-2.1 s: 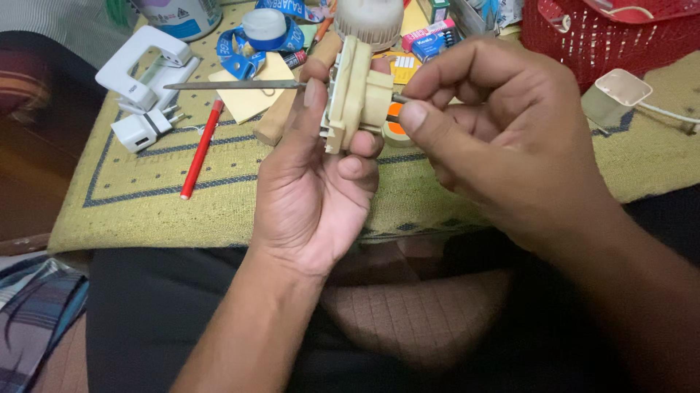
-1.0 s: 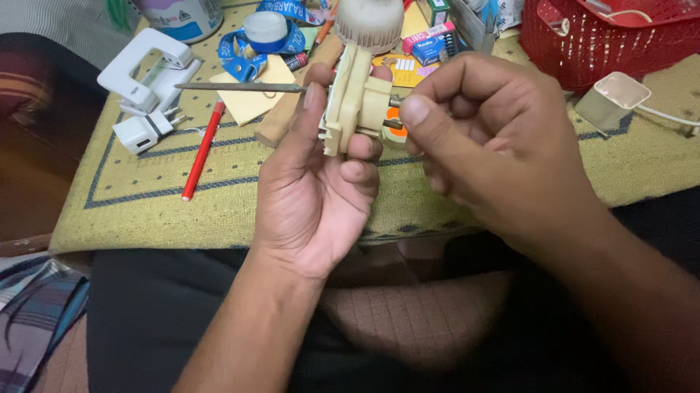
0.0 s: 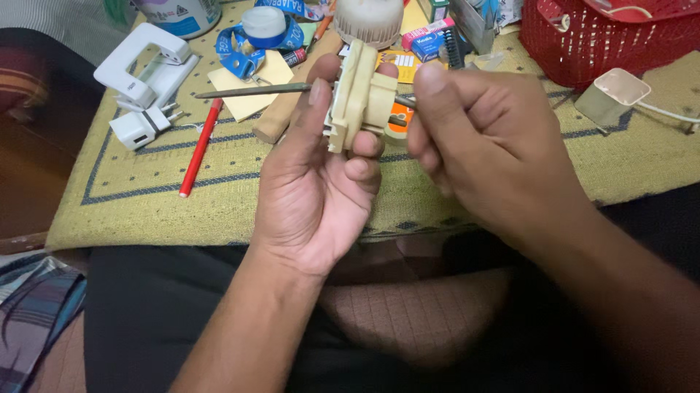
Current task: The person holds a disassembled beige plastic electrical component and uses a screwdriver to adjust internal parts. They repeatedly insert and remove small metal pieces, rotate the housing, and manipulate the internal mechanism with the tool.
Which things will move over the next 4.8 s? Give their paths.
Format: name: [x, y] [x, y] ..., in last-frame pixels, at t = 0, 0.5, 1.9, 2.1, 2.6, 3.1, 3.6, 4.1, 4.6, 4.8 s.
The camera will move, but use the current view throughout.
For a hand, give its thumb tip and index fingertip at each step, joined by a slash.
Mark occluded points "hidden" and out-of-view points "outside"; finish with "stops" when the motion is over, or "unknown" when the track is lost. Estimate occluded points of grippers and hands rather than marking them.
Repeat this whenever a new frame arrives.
beige plastic plug adapter: [360, 96] [360, 98] [364, 100] [371, 103] [383, 89] [400, 92] [407, 121] [412, 103] stops
slim metal file tool: [264, 91] [265, 92] [269, 94] [272, 95] [255, 62] [270, 35] [366, 42] [475, 50] [468, 56] [468, 59]
left hand: [308, 90]/[331, 66] [311, 92]/[336, 62] [318, 93]/[342, 66] [324, 97]/[345, 70] [341, 72]/[377, 49] [385, 72]/[411, 55] [430, 129]/[429, 98] [436, 114]/[440, 55] [433, 116]/[436, 55] [429, 121]/[432, 60]
right hand: [421, 84]/[415, 142] [426, 86]/[419, 122] [421, 102]/[424, 121] [425, 78]/[422, 139] [418, 113]/[414, 110] [453, 87]/[453, 61] [401, 38]/[395, 29] [544, 18]/[493, 32] [541, 25]/[490, 26] [521, 30]/[482, 25]

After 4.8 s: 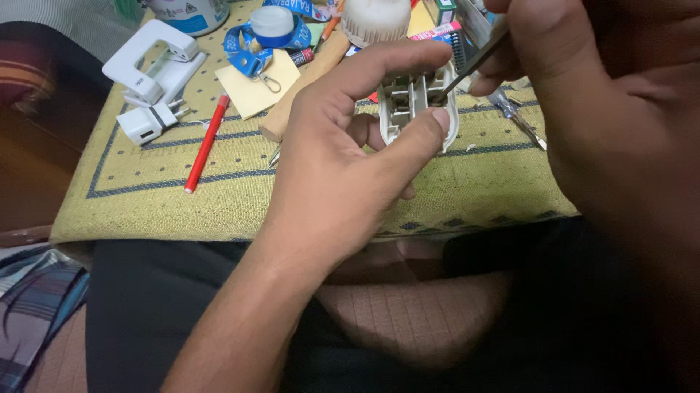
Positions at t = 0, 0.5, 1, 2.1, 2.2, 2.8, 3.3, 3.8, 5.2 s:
beige plastic plug adapter: [418, 105] [405, 96] [389, 94] [348, 71] [354, 75] [373, 85] [369, 89] [374, 87] [431, 75]
slim metal file tool: [479, 60] [473, 65] [497, 29] [209, 25] [215, 26] [244, 34] [247, 41] [246, 31] [397, 45]
left hand: [438, 121]/[442, 61] [426, 113]/[431, 51] [422, 104]/[430, 71] [288, 53]/[319, 25] [295, 53]/[327, 39] [321, 59]/[349, 40] [320, 63]/[348, 38] [327, 62]/[351, 43] [370, 6]/[415, 48]
right hand: [533, 32]/[494, 28] [493, 45]/[494, 35] [438, 56]/[438, 37] [402, 102]/[399, 76] [403, 98]/[405, 82] [431, 58]/[430, 145] [428, 77]/[424, 112] [435, 89]/[425, 118] [454, 86]/[415, 101]

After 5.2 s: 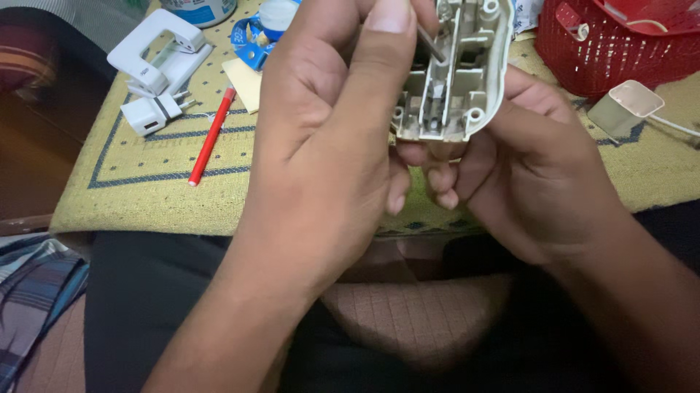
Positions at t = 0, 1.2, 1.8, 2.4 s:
beige plastic plug adapter: [454, 71] [368, 93] [317, 97] [360, 108]
slim metal file tool: [424, 38] [316, 52] [368, 16] [311, 37]
left hand: outside/[442, 42] [317, 71]/[364, 69] [310, 78]/[332, 92] [317, 68]/[350, 85]
right hand: [474, 84]/[433, 97] [417, 129]/[423, 106] [411, 145]/[411, 111] [405, 129]/[390, 143]

